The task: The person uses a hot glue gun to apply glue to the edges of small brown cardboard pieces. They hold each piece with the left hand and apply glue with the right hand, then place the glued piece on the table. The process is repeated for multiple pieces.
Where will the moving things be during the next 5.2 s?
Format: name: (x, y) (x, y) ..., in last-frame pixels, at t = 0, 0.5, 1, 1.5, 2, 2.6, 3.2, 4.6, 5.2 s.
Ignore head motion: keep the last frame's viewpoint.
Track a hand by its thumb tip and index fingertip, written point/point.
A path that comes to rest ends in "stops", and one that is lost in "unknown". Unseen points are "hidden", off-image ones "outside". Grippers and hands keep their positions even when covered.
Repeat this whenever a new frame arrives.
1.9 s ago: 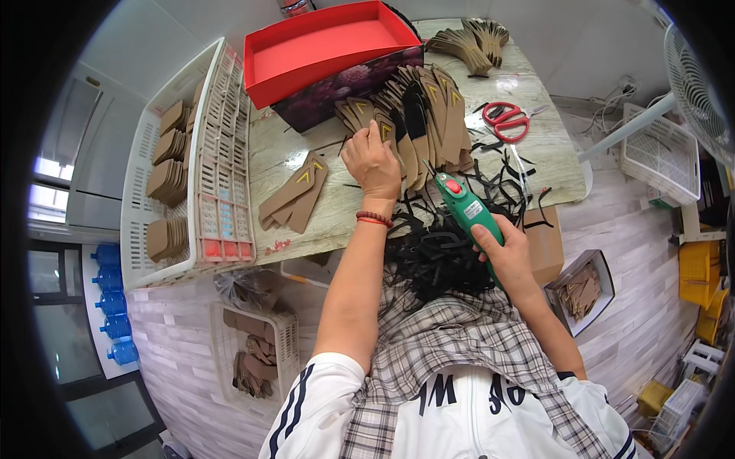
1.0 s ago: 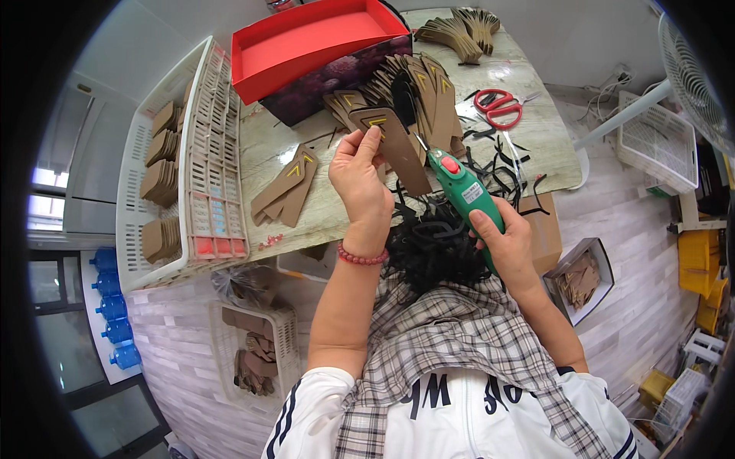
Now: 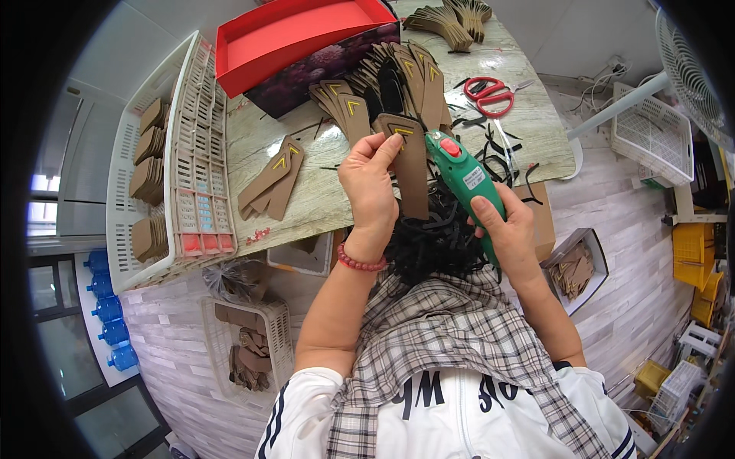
green electric hand tool: (465, 180) (463, 184) (465, 182) (462, 186) (455, 191) (451, 184) (454, 183) (459, 184) (460, 181)
brown piece with yellow chevron: (410, 163) (392, 155) (398, 162) (381, 165) (265, 176) stops
brown piece with yellow chevron: (356, 119) (356, 119) (356, 119) (356, 119) (356, 119) (368, 135) (394, 140) (392, 158) (385, 168)
left hand: (394, 135)/(395, 133) (385, 132)/(388, 124) (396, 144)/(397, 138) (386, 147)/(388, 142) (342, 123)/(323, 124) (358, 110)/(343, 110) (368, 119)/(362, 119) (389, 134)/(391, 129) (393, 146)/(395, 142)
right hand: (472, 199)/(471, 193) (470, 205)/(469, 194) (472, 202)/(471, 191) (469, 205)/(468, 193) (462, 209)/(462, 201) (458, 202)/(459, 195) (459, 200)/(460, 192) (465, 204)/(465, 193) (468, 202)/(467, 191)

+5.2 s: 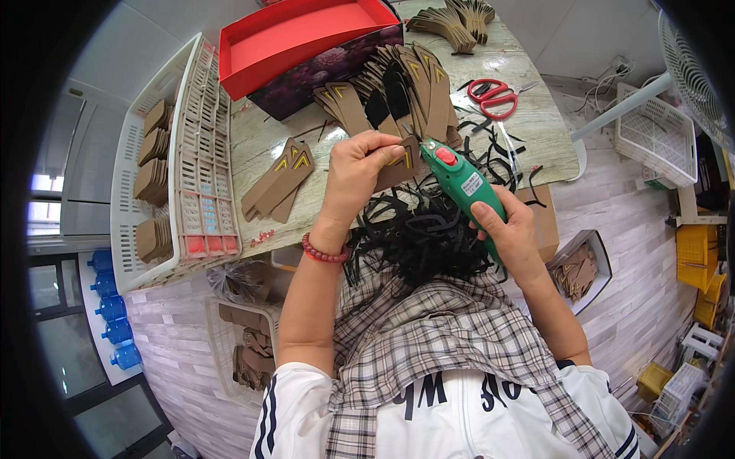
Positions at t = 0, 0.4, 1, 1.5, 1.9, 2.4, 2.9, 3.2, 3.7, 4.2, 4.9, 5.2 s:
green electric hand tool: (464, 185) (463, 191) (450, 193) (460, 194) (458, 185) (461, 181) (467, 179) (468, 180) (465, 185) (468, 180) (459, 194) (459, 206)
brown piece with yellow chevron: (388, 172) (376, 166) (368, 174) (270, 186) stops
brown piece with yellow chevron: (350, 110) (350, 110) (350, 110) (357, 121) (352, 113) (399, 136) (420, 157) (414, 165) (396, 152) (401, 161) (347, 146) (353, 139)
left hand: (396, 149)/(399, 146) (387, 146)/(386, 144) (376, 158)/(374, 155) (349, 98)/(325, 101) (335, 95)/(335, 96) (378, 115)/(375, 117) (399, 131)/(400, 134) (400, 139)/(404, 135) (385, 133)/(389, 124) (400, 144)/(401, 140) (331, 172)/(334, 170) (373, 167)/(375, 160)
right hand: (471, 205)/(471, 195) (470, 209)/(470, 198) (458, 214)/(460, 198) (466, 211)/(468, 201) (463, 202)/(465, 193) (466, 199)/(467, 190) (473, 198)/(472, 191) (475, 199)/(474, 191) (471, 206)/(471, 194) (475, 199)/(473, 190) (465, 213)/(466, 201) (465, 225)/(466, 211)

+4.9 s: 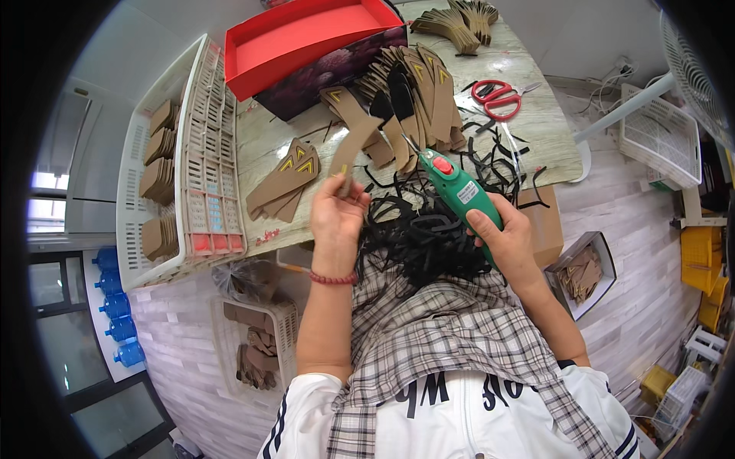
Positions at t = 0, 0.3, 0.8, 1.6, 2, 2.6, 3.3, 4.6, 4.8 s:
green electric hand tool: (462, 194) (462, 206) (458, 206) (460, 208) (464, 212) (452, 202) (454, 195) (466, 197) (466, 193)
brown piece with yellow chevron: (351, 147) (359, 138) (351, 150) (354, 145) (357, 137) (368, 144) (348, 152) (290, 180) (290, 180)
brown piece with yellow chevron: (348, 109) (348, 109) (348, 109) (348, 109) hidden hidden hidden (346, 108) (357, 141)
left hand: (336, 172)/(338, 171) (377, 167)/(379, 160) (384, 162)/(376, 152) (390, 165)/(387, 155) (390, 168)/(388, 158) (405, 180)/(403, 173) (375, 167)/(379, 161) (355, 110)/(344, 112) (359, 131)/(352, 124)
right hand: (468, 213)/(469, 201) (468, 224)/(469, 211) (464, 228)/(466, 214) (469, 228)/(471, 214) (472, 234)/(477, 216) (460, 224)/(465, 207) (460, 215)/(464, 202) (472, 212)/(473, 205) (471, 209)/(473, 200)

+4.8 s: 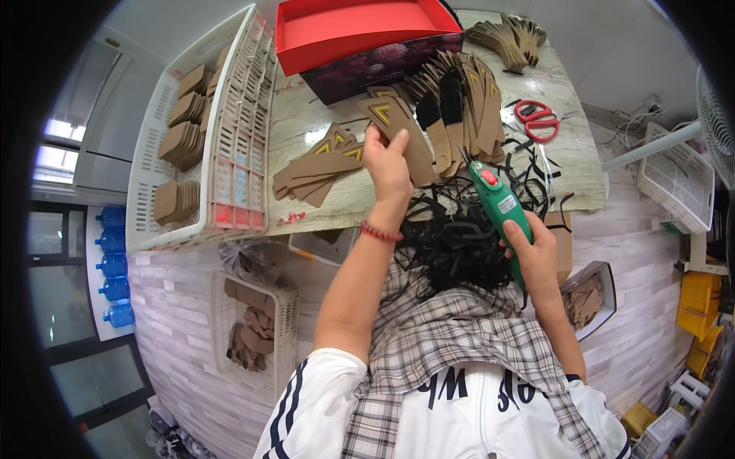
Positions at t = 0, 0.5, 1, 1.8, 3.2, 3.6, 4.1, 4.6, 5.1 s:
brown piece with yellow chevron: (404, 137) (430, 169) (454, 173) (455, 184) (310, 171) (314, 166) stops
brown piece with yellow chevron: hidden (413, 123) (413, 123) (413, 123) (413, 123) (412, 125) (456, 144) (471, 166) (465, 179)
left hand: (404, 128)/(398, 119) (412, 149)/(412, 147) (432, 152)/(429, 151) (444, 161)/(446, 156) (342, 127)/(329, 123) (401, 120)/(381, 94) (419, 119)/(419, 120) (443, 135)/(445, 138) (450, 149)/(453, 145)

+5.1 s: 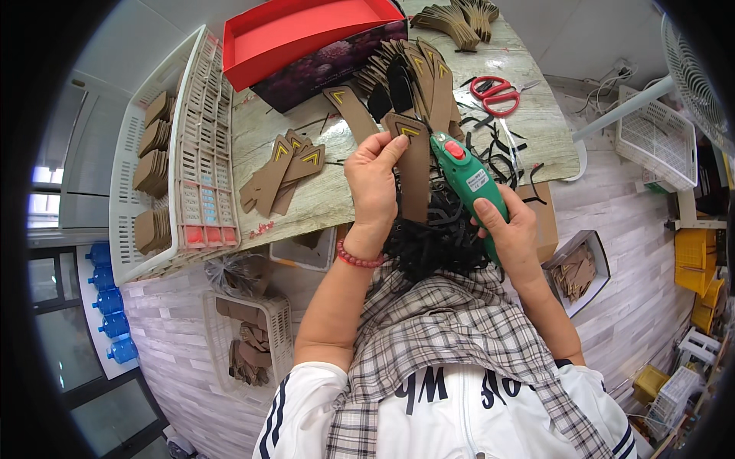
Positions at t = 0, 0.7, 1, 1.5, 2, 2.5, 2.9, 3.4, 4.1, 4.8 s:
green electric hand tool: (469, 181) (465, 182) (461, 179) (465, 188) (453, 189) (452, 191) (455, 187) (464, 186) (467, 185) (470, 184)
brown piece with yellow chevron: (412, 165) (405, 161) (382, 160) (270, 176) stops
brown piece with yellow chevron: (354, 115) (354, 115) (354, 115) (363, 121) (372, 147) (364, 147) (396, 144) (415, 154) (405, 160) (407, 161)
brown piece with yellow chevron: hidden hidden hidden hidden (347, 112) (350, 117) (355, 127) stops
left hand: (402, 137)/(404, 133) (401, 143)/(405, 138) (374, 146)/(377, 141) (353, 100)/(327, 103) (359, 128)/(352, 125) (350, 129)/(344, 128) (370, 124)/(362, 122) (396, 131)/(391, 131) (395, 135)/(394, 129) (402, 142)/(404, 134)
right hand: (476, 201)/(475, 191) (472, 202)/(472, 191) (467, 199)/(468, 188) (470, 205)/(471, 196) (459, 206)/(461, 196) (459, 209)/(461, 200) (461, 207)/(463, 197) (471, 205)/(470, 196) (474, 204)/(473, 196) unknown

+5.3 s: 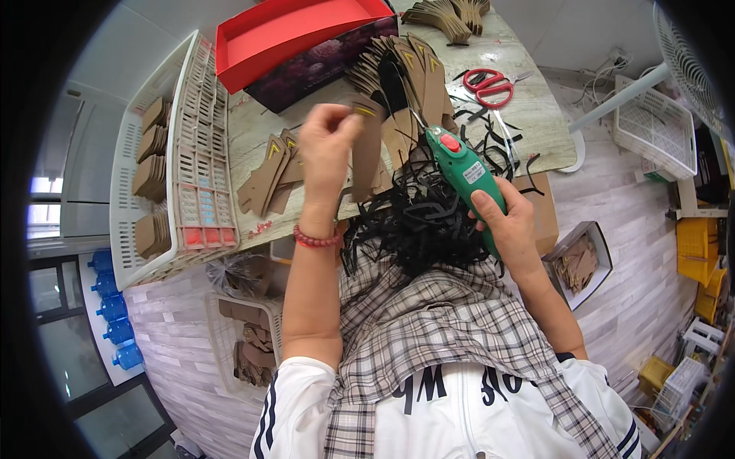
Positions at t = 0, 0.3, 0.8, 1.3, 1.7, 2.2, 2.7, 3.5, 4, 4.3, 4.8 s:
green electric hand tool: (466, 174) (456, 184) (456, 193) (456, 192) (453, 190) (455, 188) (452, 179) (463, 176) (464, 176) (462, 180) (465, 175)
brown piece with yellow chevron: (366, 146) (356, 133) (352, 126) (347, 131) (348, 127) (264, 174) stops
brown piece with yellow chevron: (342, 122) (342, 122) hidden hidden hidden (364, 148) (362, 139) (412, 150) (401, 158) (392, 151) (401, 159)
left hand: (354, 120)/(350, 117) (339, 162)/(338, 157) (376, 145)/(367, 134) (385, 144)/(376, 135) (387, 147)/(376, 136) (355, 127)/(339, 129) (348, 115)/(344, 114) (395, 129)/(392, 129) (391, 134)/(390, 129) (384, 130)/(384, 122) (396, 139)/(397, 131)
right hand: (472, 193)/(471, 184) (464, 203)/(464, 192) (462, 214)/(464, 200) (462, 212)/(464, 198) (460, 209)/(462, 196) (463, 207)/(464, 197) (459, 197)/(460, 188) (469, 194)/(469, 187) stops

